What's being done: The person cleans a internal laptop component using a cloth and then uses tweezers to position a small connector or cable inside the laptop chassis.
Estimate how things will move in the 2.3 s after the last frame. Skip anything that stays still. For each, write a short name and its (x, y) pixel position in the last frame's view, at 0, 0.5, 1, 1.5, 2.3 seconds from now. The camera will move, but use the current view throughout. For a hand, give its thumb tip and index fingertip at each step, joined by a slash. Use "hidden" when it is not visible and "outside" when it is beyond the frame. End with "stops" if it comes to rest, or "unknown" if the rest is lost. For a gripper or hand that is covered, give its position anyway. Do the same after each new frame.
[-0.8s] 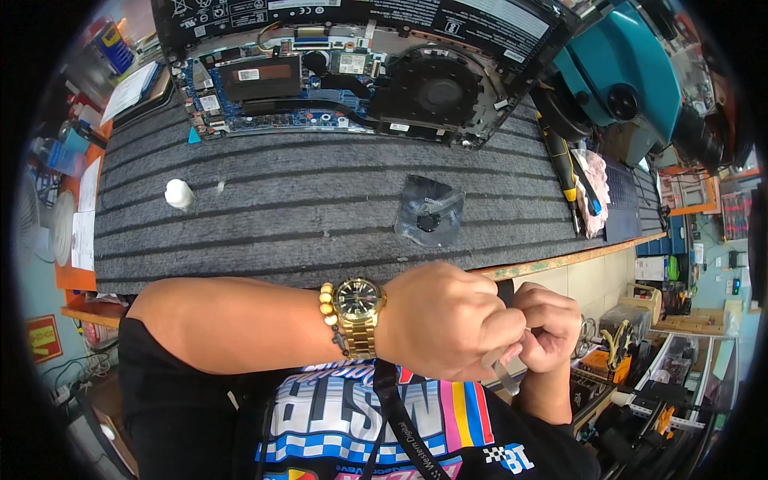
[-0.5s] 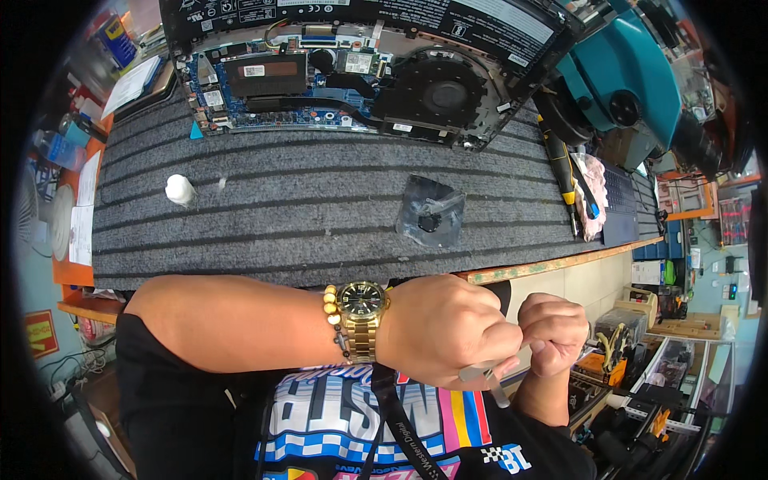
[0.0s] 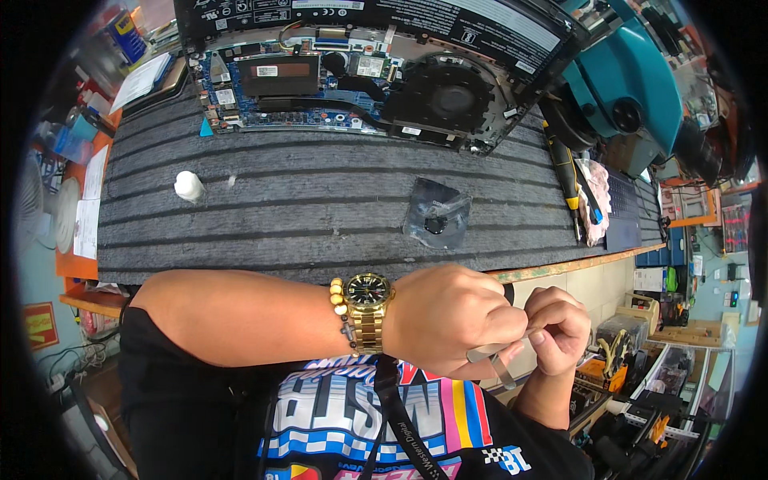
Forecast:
flat silver metal pry tool: (494, 359) (490, 377) (493, 380) (494, 377) (483, 367)
left hand: (507, 346)/(481, 337) (501, 363)/(486, 344) (497, 355)/(481, 340) (494, 351)/(482, 338) (502, 361)/(487, 339)
right hand: (527, 336)/(529, 328) (539, 336)/(541, 330) (542, 330)/(543, 327) (538, 327)/(541, 325) (525, 338)/(519, 335)

